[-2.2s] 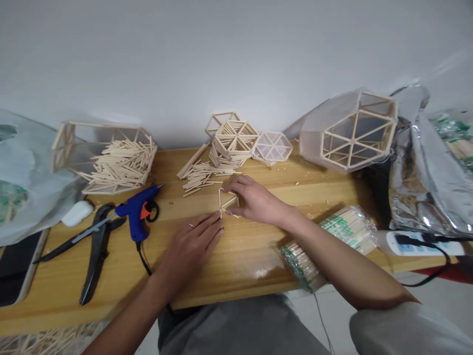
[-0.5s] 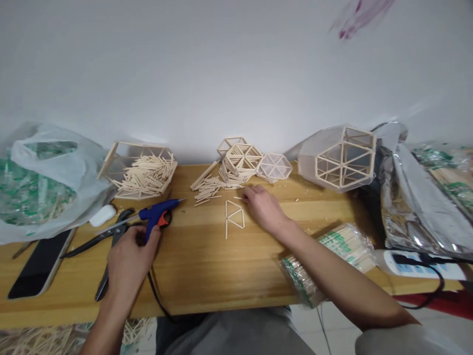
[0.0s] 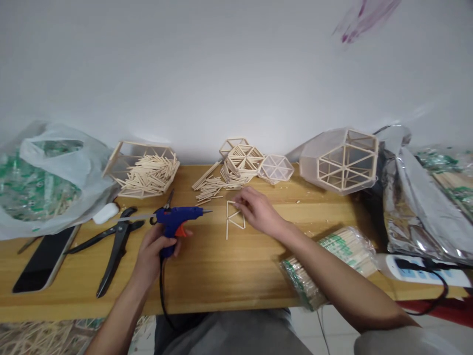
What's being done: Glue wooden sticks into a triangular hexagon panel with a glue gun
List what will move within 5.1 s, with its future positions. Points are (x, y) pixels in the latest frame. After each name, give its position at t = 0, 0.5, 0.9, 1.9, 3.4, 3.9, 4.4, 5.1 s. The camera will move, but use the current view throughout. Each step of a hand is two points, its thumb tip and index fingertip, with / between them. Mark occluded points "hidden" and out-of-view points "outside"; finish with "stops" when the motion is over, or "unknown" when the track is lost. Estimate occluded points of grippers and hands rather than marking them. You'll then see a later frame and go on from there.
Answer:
blue hot glue gun: (174, 220) (184, 212) (186, 211) (187, 212) (163, 207) (159, 214) stops
short wooden stick: (234, 202) (233, 206) (231, 207) (232, 209) (233, 202) (230, 208) (238, 237) (238, 235)
left hand: (176, 236)/(181, 226) (191, 211)/(195, 225) (193, 211)/(193, 227) (194, 212)/(194, 229) (176, 211)/(167, 227) (227, 217)/(226, 212) (233, 244)/(237, 242) (232, 244)/(238, 238)
right hand: (235, 202)/(234, 205) (231, 207)/(231, 208) (230, 209)/(228, 210) (231, 209)/(228, 210) (232, 205)/(230, 203) (233, 207)/(233, 207) (241, 205)/(239, 206) (235, 217)/(235, 205)

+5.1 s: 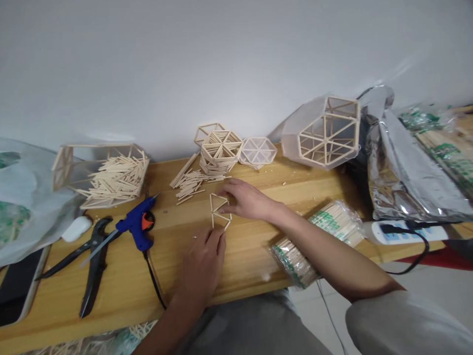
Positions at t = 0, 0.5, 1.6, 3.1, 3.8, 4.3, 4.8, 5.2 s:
blue hot glue gun: (137, 221) (137, 221) (137, 221) (135, 222) (168, 254) (180, 251) (181, 250) (169, 252)
left hand: (219, 238)/(226, 231) (220, 235)/(226, 234) (219, 234)/(228, 225) (145, 230)/(140, 246) (178, 255)/(176, 273) (188, 252)/(189, 264) (188, 250)/(187, 266) (180, 252)/(184, 264)
right hand: (220, 211)/(219, 198) (222, 216)/(217, 197) (223, 215)/(218, 197) (218, 197)/(219, 201) (220, 235)/(213, 232) (219, 233)/(216, 233) stops

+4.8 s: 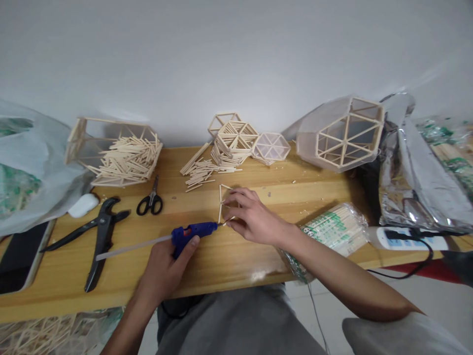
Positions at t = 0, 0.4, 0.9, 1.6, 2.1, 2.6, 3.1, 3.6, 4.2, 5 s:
blue hot glue gun: (188, 236) (177, 236) (195, 215) (195, 217) (198, 219) stops
left hand: (196, 236)/(193, 252) (189, 237)/(190, 249) (212, 220)/(216, 220) (212, 224)/(215, 223) (214, 227)/(216, 223) stops
right hand: (228, 221)/(224, 222) (228, 221)/(225, 220) (232, 220)/(233, 211) (231, 220)/(231, 215) (234, 218)/(229, 208) stops

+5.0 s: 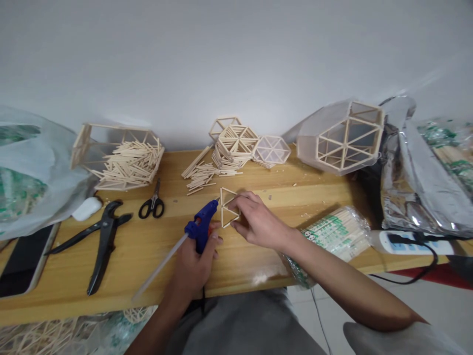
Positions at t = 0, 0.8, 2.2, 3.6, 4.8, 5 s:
blue hot glue gun: (201, 224) (179, 180) (177, 186) (182, 191) (184, 190) (179, 189)
left hand: (217, 233)/(215, 227) (189, 185)/(189, 193) (185, 190)/(187, 197) (188, 189)/(192, 203) (192, 191)/(192, 206) (185, 191)/(186, 205)
right hand: (235, 221)/(229, 213) (247, 188)/(240, 188) (234, 183)/(231, 183) (229, 182)/(225, 185) (227, 182)/(224, 185) (228, 180)/(225, 181)

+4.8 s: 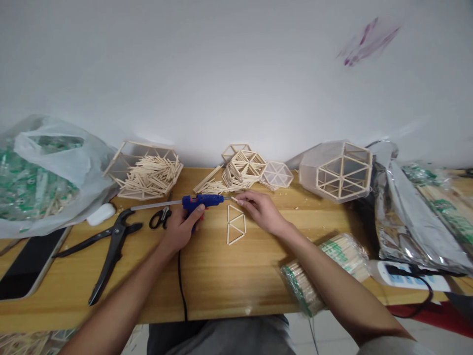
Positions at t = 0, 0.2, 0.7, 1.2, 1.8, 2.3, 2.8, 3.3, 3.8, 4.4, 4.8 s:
blue hot glue gun: (197, 204) (192, 202) (152, 224) (158, 215) (164, 216) stops
short wooden stick: (237, 200) (238, 197) (235, 200) (234, 203) (232, 207) (216, 213) (221, 224) stops
left hand: (205, 205)/(201, 219) (198, 205)/(196, 218) (160, 221)/(157, 247) (158, 215)/(155, 234) (214, 216)/(212, 213) (218, 216)/(219, 215) (218, 224)/(220, 226) (219, 225)/(223, 226) (218, 229)/(227, 227) stops
right hand: (237, 199)/(233, 202) (238, 198)/(234, 199) (236, 203)/(234, 203) (235, 205)/(233, 207) (233, 213)/(232, 207) (235, 210)/(237, 210) (233, 228)/(230, 215) (230, 232)/(227, 214) stops

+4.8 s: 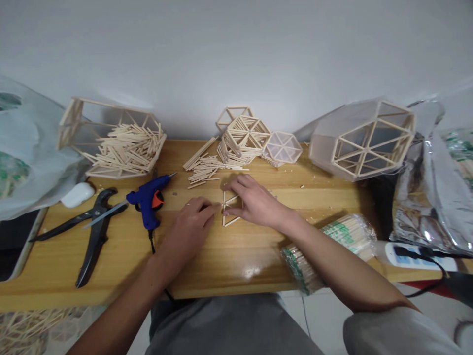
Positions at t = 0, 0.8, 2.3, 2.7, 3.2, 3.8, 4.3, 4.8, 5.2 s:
blue hot glue gun: (147, 197) (147, 197) (147, 197) (147, 197) (147, 197) (147, 197) (146, 197) (137, 211) (186, 177)
short wooden stick: hidden hidden hidden hidden hidden hidden (243, 177) (231, 182) (235, 179)
left hand: (212, 211)/(223, 208) (213, 212)/(224, 209) (214, 211)/(222, 208) (213, 211)/(223, 208) (212, 211)/(223, 208) (166, 210)/(167, 206) (153, 208)/(143, 223) (143, 220)/(155, 213) (194, 181)/(196, 195)
right hand: (224, 213)/(222, 193) (224, 213)/(223, 193) (224, 213)/(222, 193) (224, 213)/(223, 193) (224, 212)/(222, 193) (246, 177)/(240, 177) (248, 176)/(245, 178) (234, 183)/(230, 181) (236, 180)/(233, 182)

